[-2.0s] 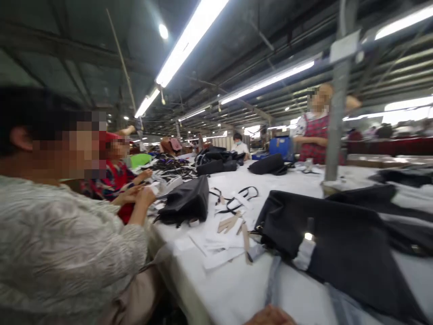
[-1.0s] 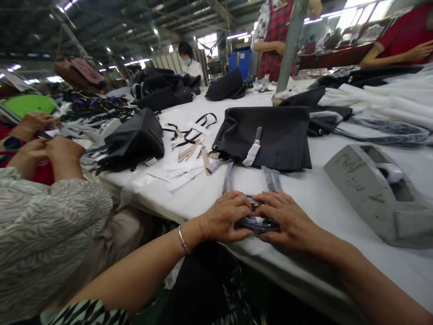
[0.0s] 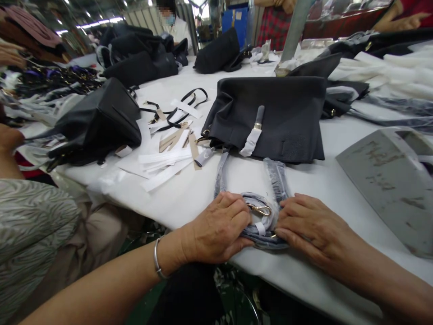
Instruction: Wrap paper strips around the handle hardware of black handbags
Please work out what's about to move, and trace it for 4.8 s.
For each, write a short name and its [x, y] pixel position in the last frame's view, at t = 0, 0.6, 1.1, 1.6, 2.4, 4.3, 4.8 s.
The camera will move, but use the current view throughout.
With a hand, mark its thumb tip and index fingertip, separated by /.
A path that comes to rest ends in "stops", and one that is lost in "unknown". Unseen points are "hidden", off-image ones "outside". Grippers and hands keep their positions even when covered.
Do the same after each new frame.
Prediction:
coiled plastic-wrapped strap with metal hooks: [259, 219] [256, 215] [251, 216] [253, 206] [253, 217] hidden [253, 211]
left hand: [253, 244]/[248, 226] [251, 239]/[247, 225] [248, 239]/[246, 221] [249, 228]/[244, 209] [249, 237]/[249, 217] unknown
right hand: [276, 231]/[279, 239] [269, 228]/[268, 227] [262, 231]/[272, 225] [274, 221]/[264, 210] [264, 215]/[264, 220] unknown

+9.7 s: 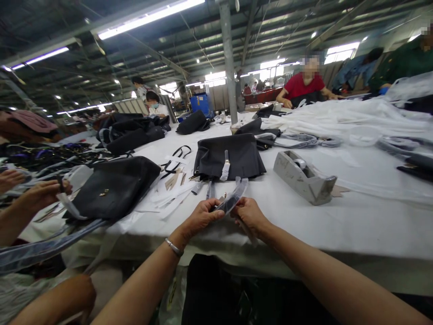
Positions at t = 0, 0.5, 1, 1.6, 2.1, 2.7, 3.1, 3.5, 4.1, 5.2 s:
coiled plastic-wrapped strap with metal hooks: [228, 202] [237, 213] [236, 216] [232, 216] [235, 214] [231, 217] stops
white and brown paper strip: [244, 226] [244, 247] [244, 247] [244, 247] [242, 246] [237, 222] [235, 216] [235, 217] [239, 225] [235, 217]
left hand: [225, 213]/[221, 212] [235, 228]/[233, 222] [236, 230]/[234, 221] [234, 231]/[234, 218] [233, 230]/[234, 216] [231, 230]/[231, 219] [236, 223]/[230, 217] [236, 224]/[231, 208] [233, 226]/[228, 223] [236, 222]/[235, 221]
right hand: [227, 208]/[231, 208] [254, 222]/[254, 223] [238, 210]/[233, 212] [240, 215]/[234, 218] [250, 252]/[236, 244] [236, 217]/[234, 221] [235, 212]/[235, 211] [238, 210]/[230, 207] [241, 214]/[236, 218] [233, 206]/[233, 208]

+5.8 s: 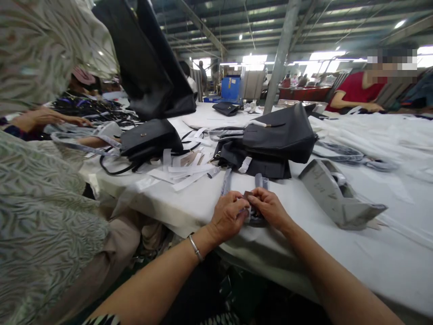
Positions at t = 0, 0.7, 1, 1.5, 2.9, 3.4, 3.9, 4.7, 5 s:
coiled plastic-wrapped strap with metal hooks: [252, 213] [251, 211] [250, 211] [249, 210] [247, 210] [246, 209] [251, 207] [255, 195] [257, 210]
white and brown paper strip: [247, 200] [249, 200] [247, 201] [247, 203] [244, 221] [244, 218] [247, 211] [247, 202] [255, 217]
left hand: [246, 211]/[248, 205] [248, 214]/[246, 211] [248, 215]/[245, 212] [245, 209]/[244, 214] [240, 208]/[244, 212] [244, 223]/[244, 216] [245, 215]/[241, 210] [253, 211]/[246, 207] [249, 220]/[251, 217]
right hand: [248, 196]/[252, 199] [250, 196]/[250, 199] [249, 196]/[250, 199] [250, 200]/[251, 202] [250, 227]/[244, 227] [249, 229]/[242, 228] [268, 222]/[262, 218] [253, 209]/[254, 211] [282, 217]/[282, 223]

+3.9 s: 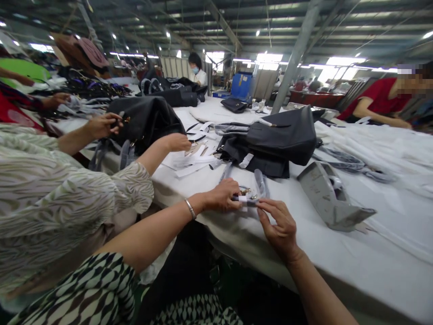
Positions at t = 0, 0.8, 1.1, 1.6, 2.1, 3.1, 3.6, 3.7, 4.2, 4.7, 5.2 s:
coiled plastic-wrapped strap with metal hooks: [248, 199] [253, 188] [253, 203] [250, 201] [250, 201] [248, 201] [251, 188] [250, 187] [252, 187] [250, 186] [249, 183]
white and brown paper strip: [243, 202] [244, 194] [250, 209] [248, 208] [247, 207] [245, 208] [245, 194] [245, 193] [246, 192] [244, 191] [243, 188]
left hand: [241, 206]/[238, 201] [249, 203]/[243, 199] [244, 212]/[246, 208] [244, 210]/[245, 208] [245, 210]/[244, 207] [245, 210]/[246, 206] [246, 201]/[243, 197] [247, 201]/[243, 197] [247, 201]/[243, 197] [246, 197]/[243, 194] [245, 193]/[241, 192]
right hand: [261, 213]/[256, 209] [250, 200]/[250, 203] [275, 212]/[275, 217] [353, 190]/[353, 204] [364, 197]/[361, 201] unknown

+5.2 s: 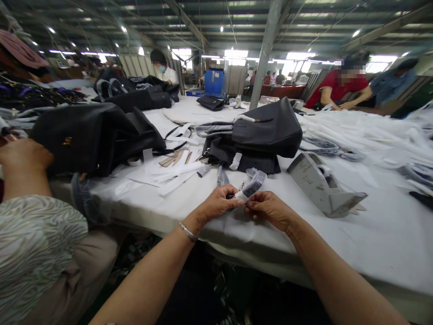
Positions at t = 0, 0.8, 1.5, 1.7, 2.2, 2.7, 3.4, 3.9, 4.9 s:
coiled plastic-wrapped strap with metal hooks: [246, 189] [251, 193] [249, 193] [251, 194] [254, 195] [248, 199] [251, 200] [253, 200] [238, 189]
white and brown paper strip: [240, 196] [244, 201] [243, 201] [244, 201] [247, 203] [244, 206] [247, 208] [249, 208] [232, 196]
black handbag with wrapped handles: [267, 128] [267, 128] [267, 128] [267, 128] [267, 128] [267, 128] [267, 128] [267, 128] [266, 118]
left hand: [245, 202]/[239, 200] [248, 207]/[243, 203] [248, 210]/[242, 194] [248, 211]/[244, 196] [251, 217]/[245, 196] [250, 217]/[245, 192] [242, 221]/[246, 205] [244, 220]/[247, 204] [241, 210]/[232, 198]
right hand: [245, 203]/[248, 204] [247, 204]/[248, 203] [243, 200]/[248, 199] [243, 197]/[248, 198] [262, 217]/[258, 212] [242, 207]/[243, 205] [243, 214]/[243, 209] [243, 212]/[243, 208] [266, 134]/[270, 142]

